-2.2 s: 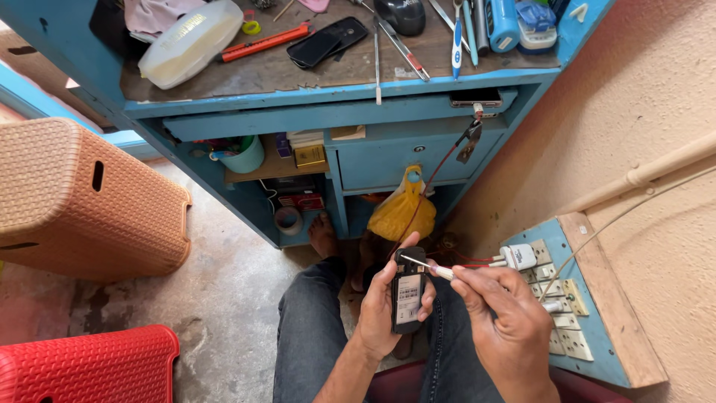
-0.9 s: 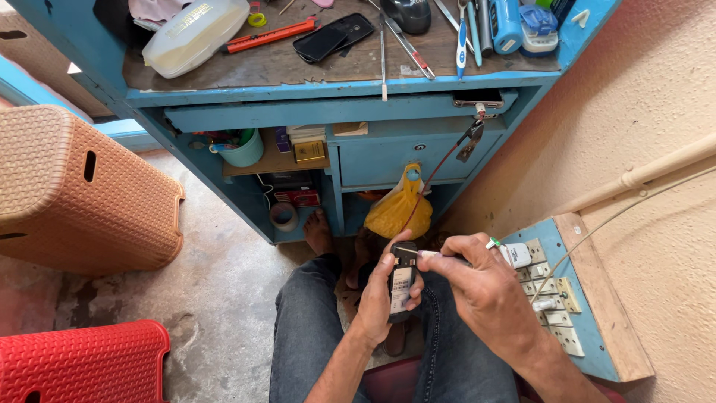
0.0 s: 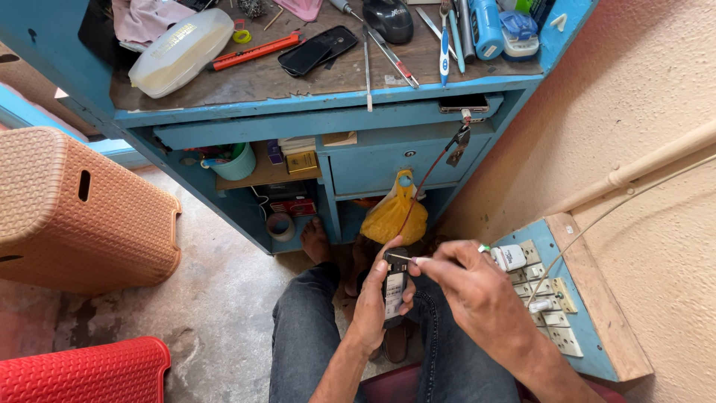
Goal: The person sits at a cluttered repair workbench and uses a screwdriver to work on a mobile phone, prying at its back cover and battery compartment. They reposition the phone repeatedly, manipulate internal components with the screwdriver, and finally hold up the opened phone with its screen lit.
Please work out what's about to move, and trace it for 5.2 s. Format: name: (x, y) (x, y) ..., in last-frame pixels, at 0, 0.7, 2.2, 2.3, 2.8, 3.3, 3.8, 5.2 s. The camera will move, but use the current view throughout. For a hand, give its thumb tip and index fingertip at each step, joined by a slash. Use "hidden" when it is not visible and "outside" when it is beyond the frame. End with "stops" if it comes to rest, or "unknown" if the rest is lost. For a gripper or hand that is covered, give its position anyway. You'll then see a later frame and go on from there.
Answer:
black phone with open back and white label: (394, 288) (388, 288) (391, 291) (391, 291) (396, 252) (390, 155) (375, 248) (372, 240)
small screwdriver with white and dark handle: (427, 262) (423, 266) (428, 271) (429, 272) (433, 239) (430, 106) (382, 46) (377, 36)
left hand: (381, 259)/(399, 237) (378, 261)/(395, 237) (378, 261)/(399, 240) (377, 260)/(398, 239) (376, 218)/(404, 198) (361, 117)/(402, 105) (352, 219)/(376, 199) (351, 214)/(377, 195)
right hand: (430, 278)/(421, 258) (428, 282)/(427, 251) (426, 281)/(421, 264) (428, 280)/(422, 263) (434, 246)/(425, 225) (427, 112)/(424, 92) (376, 51)/(368, 39) (392, 46)/(357, 34)

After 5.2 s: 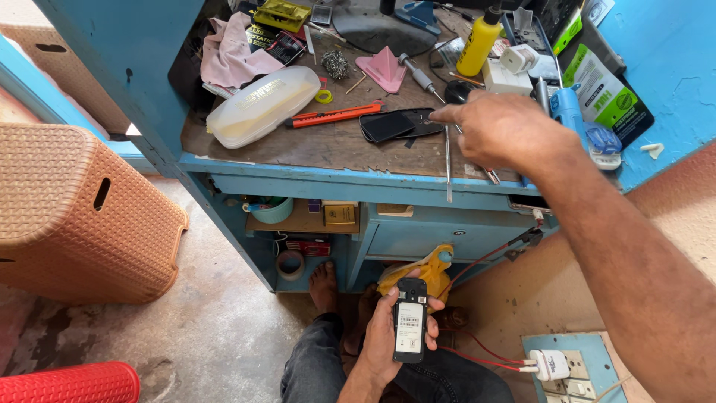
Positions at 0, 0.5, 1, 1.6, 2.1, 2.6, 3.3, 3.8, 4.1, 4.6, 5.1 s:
black phone with open back and white label: (409, 320) (407, 321) (407, 320) (407, 319) (422, 332) (435, 350) (436, 352) (434, 351) (434, 350) (430, 345) (424, 346)
small screwdriver with white and dark handle: (459, 121) (451, 125) (444, 129) (466, 149) (486, 351) (510, 351) (506, 346) (505, 346) (503, 346) (495, 342) (484, 334)
black phone back cover: (402, 124) (398, 124) (399, 124) (416, 144) stops
thin metal pry tool: (447, 162) (456, 128) hidden hidden (466, 131) stops
left hand: (392, 288)/(419, 269) (390, 287)/(418, 270) (390, 286)/(417, 269) (392, 286)/(419, 270) (408, 300)/(437, 279) (422, 316)/(452, 293) (422, 320)/(454, 297) (420, 319)/(451, 294) (421, 319)/(452, 295) (421, 321)/(448, 302) (413, 312)/(444, 304)
right hand: (474, 134)/(436, 113) (470, 145)/(471, 143) (435, 135)/(431, 130) (457, 156)/(457, 134) (488, 360)/(492, 340) (517, 365)/(527, 351) (515, 360)/(523, 345) (514, 359)/(518, 342) (511, 357)/(517, 343) (496, 356)/(499, 338) (485, 353)/(493, 323)

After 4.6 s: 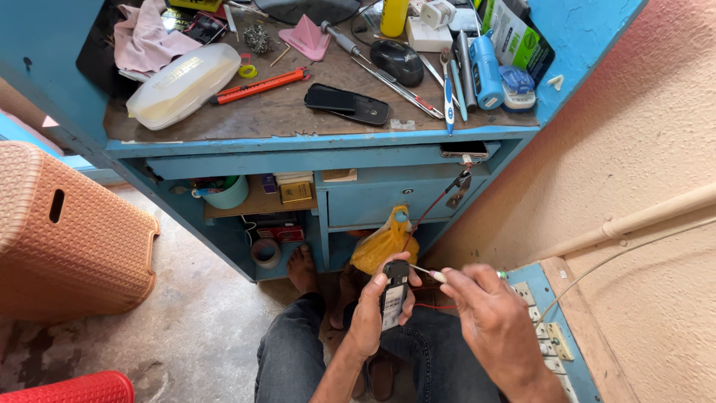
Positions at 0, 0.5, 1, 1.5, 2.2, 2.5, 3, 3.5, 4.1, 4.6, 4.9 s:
black phone with open back and white label: (393, 296) (387, 297) (386, 301) (386, 301) (385, 300) (388, 303) (388, 303) (386, 305) (391, 304) (390, 301) (378, 297)
small screwdriver with white and dark handle: (443, 278) (435, 273) (434, 277) (433, 276) (435, 275) (432, 276) (433, 276) (436, 268) (416, 274) (427, 258) (416, 105)
left hand: (381, 274)/(407, 254) (372, 267)/(403, 256) (372, 268)/(401, 265) (370, 266)/(401, 263) (367, 267)/(399, 263) (373, 271)/(403, 265) (373, 271)/(403, 266) (364, 265)/(403, 265) (373, 271)/(407, 249) (371, 267)/(406, 255) (357, 262)/(392, 254)
right hand: (445, 290)/(446, 274) (437, 290)/(442, 263) (437, 287)/(438, 270) (437, 287)/(436, 262) (437, 283)/(437, 255) (431, 280)/(430, 263) (429, 282)/(429, 264) (433, 277)/(429, 257) (400, 273)/(400, 274) (412, 246)/(418, 249) (403, 109)/(416, 110)

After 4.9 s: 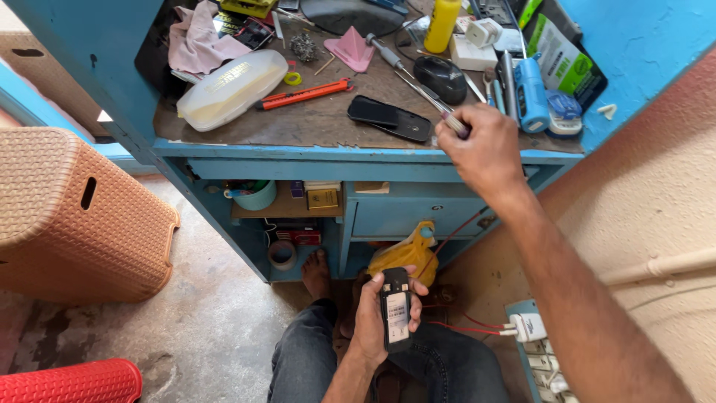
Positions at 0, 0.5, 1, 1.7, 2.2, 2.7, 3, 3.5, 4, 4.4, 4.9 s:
small screwdriver with white and dark handle: (452, 121) (473, 154) (442, 318) (439, 320) (438, 318) (439, 319) (440, 320) (437, 315) (443, 316) (437, 314) (444, 316)
left hand: (377, 273)/(413, 268) (378, 268)/(411, 253) (379, 270)/(422, 257) (384, 273)/(420, 255) (384, 273)/(417, 254) (397, 278)/(418, 258) (398, 278)/(416, 258) (399, 278)/(415, 256) (397, 276)/(412, 256) (396, 276)/(412, 256) (390, 276)/(415, 260)
right hand: (438, 124)/(451, 126) (470, 161)/(483, 142) (441, 326)/(443, 306) (439, 332)/(435, 309) (439, 333)/(433, 310) (438, 325)/(440, 314) (434, 339)/(441, 310) (437, 318)/(437, 312) (433, 325)/(431, 303) (438, 314)/(433, 302) (434, 324)/(439, 301)

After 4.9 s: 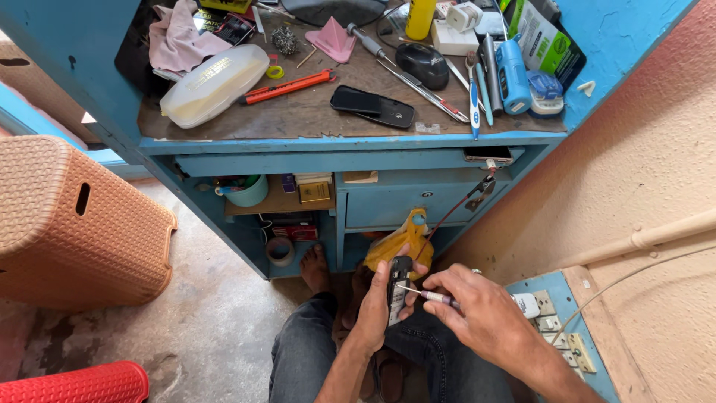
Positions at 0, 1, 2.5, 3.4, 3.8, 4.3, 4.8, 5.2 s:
black phone with open back and white label: (398, 291) (397, 288) (396, 296) (396, 295) (398, 294) (399, 296) (404, 228) (368, 161)
small screwdriver with white and dark handle: (435, 297) (429, 284) (433, 301) (433, 300) (431, 298) (442, 297) (473, 212) (442, 121)
left hand: (382, 261)/(407, 246) (375, 261)/(399, 239) (379, 262)/(406, 242) (381, 263)/(405, 243) (386, 265)/(406, 244) (380, 262)/(407, 242) (368, 190)/(411, 178) (360, 116)/(375, 109)
right hand: (426, 304)/(430, 283) (414, 290)/(412, 287) (428, 308)/(429, 288) (429, 310)/(429, 289) (427, 299)/(428, 283) (437, 308)/(431, 284) (467, 225)/(465, 203) (433, 129)/(437, 112)

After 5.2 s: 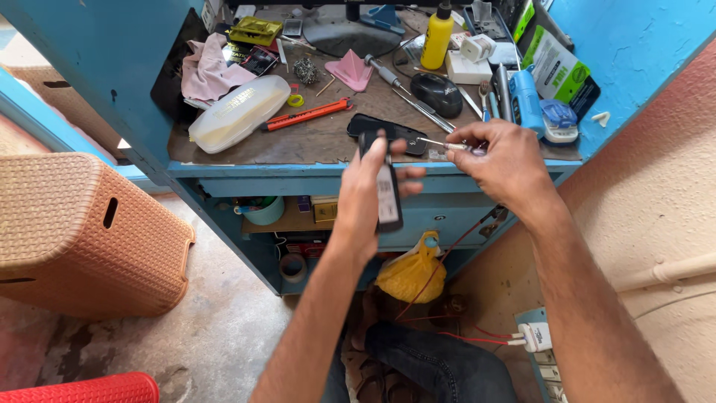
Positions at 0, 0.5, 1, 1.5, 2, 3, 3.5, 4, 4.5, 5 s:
black phone with open back and white label: (383, 185) (397, 136) (369, 152) (395, 307) (402, 309) (403, 314) (398, 314) stops
small screwdriver with white and dark handle: (456, 147) (455, 140) (485, 142) (459, 312) (465, 322) (450, 315) (451, 318) (453, 314) (450, 312) (447, 306)
left hand: (376, 142)/(390, 135) (416, 100)/(418, 124) (363, 108)/(380, 122) (373, 278)/(400, 255) (380, 286)/(406, 259) (386, 294)/(409, 264) (381, 295)/(402, 264) (381, 294)/(402, 263) (378, 291)/(400, 263) (374, 288)/(396, 259)
right hand: (448, 154)/(451, 138) (450, 148)/(448, 132) (483, 153)/(491, 139) (469, 326)/(471, 308) (477, 333)/(480, 314) (458, 335)/(454, 312) (453, 329)/(460, 313) (452, 333)/(463, 299) (455, 320)/(454, 306) (458, 327)/(450, 297)

